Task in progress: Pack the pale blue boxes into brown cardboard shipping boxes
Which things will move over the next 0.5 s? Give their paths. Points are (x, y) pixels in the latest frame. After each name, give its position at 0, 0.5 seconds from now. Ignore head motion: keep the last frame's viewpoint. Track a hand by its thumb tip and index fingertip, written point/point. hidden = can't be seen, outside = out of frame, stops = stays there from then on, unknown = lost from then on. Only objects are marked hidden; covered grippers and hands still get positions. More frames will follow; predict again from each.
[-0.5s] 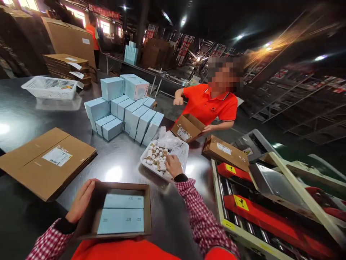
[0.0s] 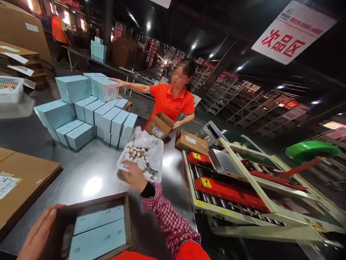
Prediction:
small white-capped bottle: (124, 168) (66, 243)
right hand: (124, 175)/(124, 167) (158, 166)/(156, 163)

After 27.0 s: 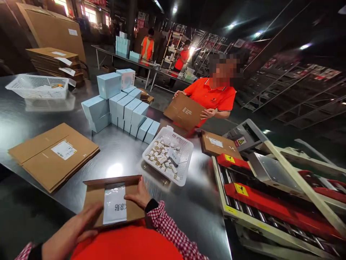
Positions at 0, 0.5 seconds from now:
brown cardboard shipping box: (114, 202) (134, 209)
left hand: (99, 223)/(104, 197) (119, 210)/(121, 201)
right hand: (124, 199)/(134, 176) (158, 198)/(154, 191)

